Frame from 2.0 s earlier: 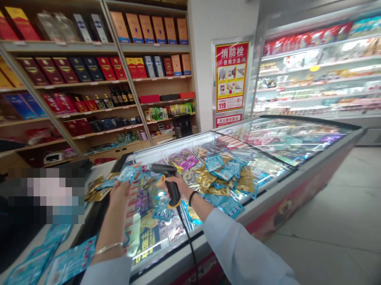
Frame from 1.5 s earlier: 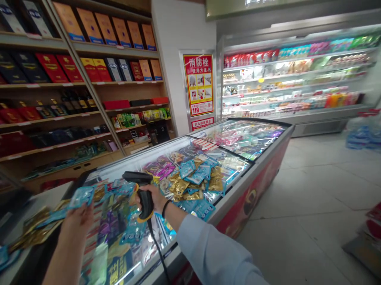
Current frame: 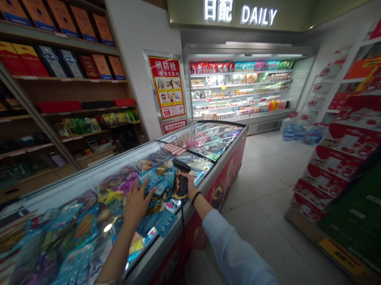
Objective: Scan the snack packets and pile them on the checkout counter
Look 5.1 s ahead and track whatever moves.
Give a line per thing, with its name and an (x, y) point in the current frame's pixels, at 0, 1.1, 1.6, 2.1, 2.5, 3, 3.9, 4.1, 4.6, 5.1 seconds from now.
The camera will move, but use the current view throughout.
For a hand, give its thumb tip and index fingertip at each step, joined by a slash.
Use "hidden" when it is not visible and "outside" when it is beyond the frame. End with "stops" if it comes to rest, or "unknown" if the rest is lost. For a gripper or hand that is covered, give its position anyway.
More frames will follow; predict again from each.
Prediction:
black and yellow barcode scanner: (182, 177) (189, 175) (188, 175) (194, 179) (159, 184) (68, 239) (50, 263) stops
left hand: (153, 190)/(148, 180) (133, 187)/(135, 184) (141, 191)/(139, 191) (124, 188)/(124, 188) (22, 237)/(31, 230) outside outside outside outside outside
right hand: (182, 173)/(179, 179) (191, 172)/(188, 173) (188, 171)/(187, 173) (191, 175)/(191, 175) (155, 183)/(156, 182) (50, 247)/(64, 241) (27, 272)/(43, 263) (29, 271)/(43, 262) stops

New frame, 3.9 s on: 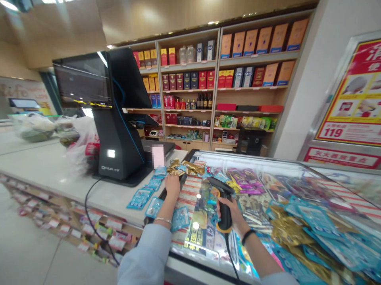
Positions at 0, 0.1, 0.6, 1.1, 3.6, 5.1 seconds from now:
black and yellow barcode scanner: (224, 203) (224, 203) (225, 202) (225, 201) outside outside
gold snack packet: hidden (179, 172) (193, 186) (191, 179) (309, 199) (318, 215)
left hand: (176, 177)/(178, 176) (178, 175)/(181, 174) (189, 182)/(179, 175) (185, 185)/(183, 178) (291, 201)/(287, 188) (309, 214)/(294, 202)
right hand: (218, 197)/(219, 198) (219, 197)/(219, 197) (219, 196)/(219, 197) (220, 196)/(219, 196) outside outside

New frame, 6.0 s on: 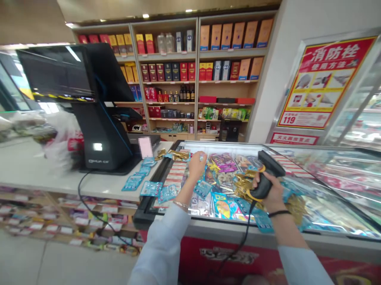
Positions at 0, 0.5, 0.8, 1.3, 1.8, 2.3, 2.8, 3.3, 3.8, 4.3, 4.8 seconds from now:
black and yellow barcode scanner: (266, 176) (205, 170) (195, 173) (193, 175) (193, 175) (194, 176) (193, 174) (194, 175) (194, 174) stops
bunch of blue snack packets: (146, 166) (146, 166) (146, 166) (148, 163) (148, 162) (151, 162) (151, 160) (154, 161) (168, 172) (184, 169) (184, 169)
bunch of blue snack packets: (133, 182) (133, 182) (133, 182) (133, 182) (133, 182) (133, 182) (133, 182) (133, 182) (133, 182) (143, 182) (175, 192)
smartphone: (146, 147) (146, 147) (146, 147) (146, 147) (146, 147) (146, 147) (146, 147) (145, 150) (150, 164) stops
left hand: (205, 155)/(206, 155) (166, 162)/(167, 160) (164, 166)/(166, 164) (148, 164)/(146, 161) (152, 164)/(148, 161) (156, 165)/(150, 164) (154, 166)/(152, 165) (159, 162)/(161, 160) (178, 172)/(178, 164) (146, 185)/(144, 178) (184, 184)/(180, 176)
right hand: (264, 174)/(260, 172) (200, 167)/(201, 171) (192, 170)/(193, 171) (189, 171)/(191, 174) (190, 171)/(191, 174) (190, 171)/(191, 173) (190, 171)/(191, 174) (190, 171)/(191, 174) (191, 170)/(192, 173) (191, 170)/(193, 172) (193, 168)/(194, 171)

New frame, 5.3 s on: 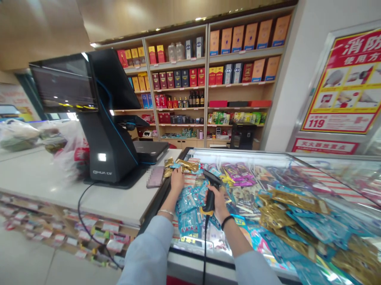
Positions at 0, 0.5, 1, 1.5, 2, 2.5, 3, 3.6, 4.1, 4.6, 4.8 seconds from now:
black and yellow barcode scanner: (211, 191) (210, 190) (208, 193) (207, 195) (206, 195) (206, 194) (206, 195) (249, 201) outside outside outside
gold snack packet: (186, 167) (186, 167) (186, 170) (189, 163) (189, 162) (188, 162) (188, 162) (213, 161) (310, 181) (318, 201) (320, 207)
right hand: (207, 185)/(209, 189) (206, 184)/(208, 188) (204, 185)/(204, 192) (203, 187)/(204, 191) (201, 189)/(202, 192) (201, 189)/(203, 192) (202, 188)/(203, 191) (246, 192)/(244, 194) outside outside outside

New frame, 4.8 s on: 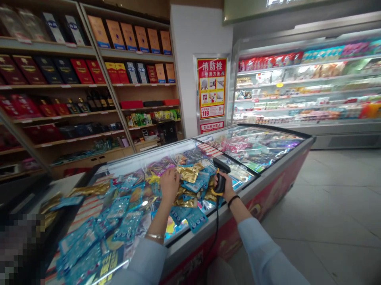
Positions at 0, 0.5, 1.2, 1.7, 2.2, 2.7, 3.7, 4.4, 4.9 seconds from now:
black and yellow barcode scanner: (221, 176) (222, 175) (221, 176) (221, 176) (226, 178) (202, 185) (125, 220) (126, 221) (124, 224)
blue snack packet: hidden hidden hidden hidden hidden hidden (84, 235) (85, 237) (68, 211)
left hand: (177, 174)/(178, 171) (183, 174)/(184, 171) (192, 176)/(189, 168) (180, 174)/(181, 168) (184, 174)/(184, 170) (158, 181)/(161, 175) (61, 233)/(68, 229) (71, 237)/(73, 237) (57, 220)/(59, 222)
right hand: (219, 173)/(219, 176) (219, 172)/(219, 177) (219, 173)/(219, 177) (220, 173)/(218, 174) (223, 175)/(223, 180) (198, 181)/(198, 184) (118, 217)/(123, 217) (119, 218)/(122, 219) (116, 221)/(120, 221)

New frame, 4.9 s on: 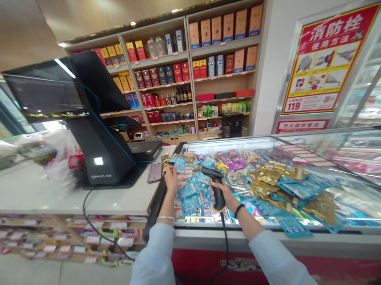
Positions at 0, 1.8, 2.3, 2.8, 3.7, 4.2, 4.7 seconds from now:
black and yellow barcode scanner: (216, 188) (272, 190) (363, 192) (356, 191) (345, 190) (350, 192) (358, 193)
blue snack packet: (179, 164) (203, 161) (249, 154) (280, 173) (284, 174) (281, 172) (281, 172)
left hand: (175, 167)/(175, 169) (202, 163)/(196, 157) (251, 156)/(248, 148) (294, 180)/(282, 168) (295, 178)/(287, 163) (300, 179)/(292, 161) (270, 164)/(258, 146)
right hand: (212, 183)/(212, 185) (269, 182)/(267, 189) (362, 187)/(353, 187) unknown

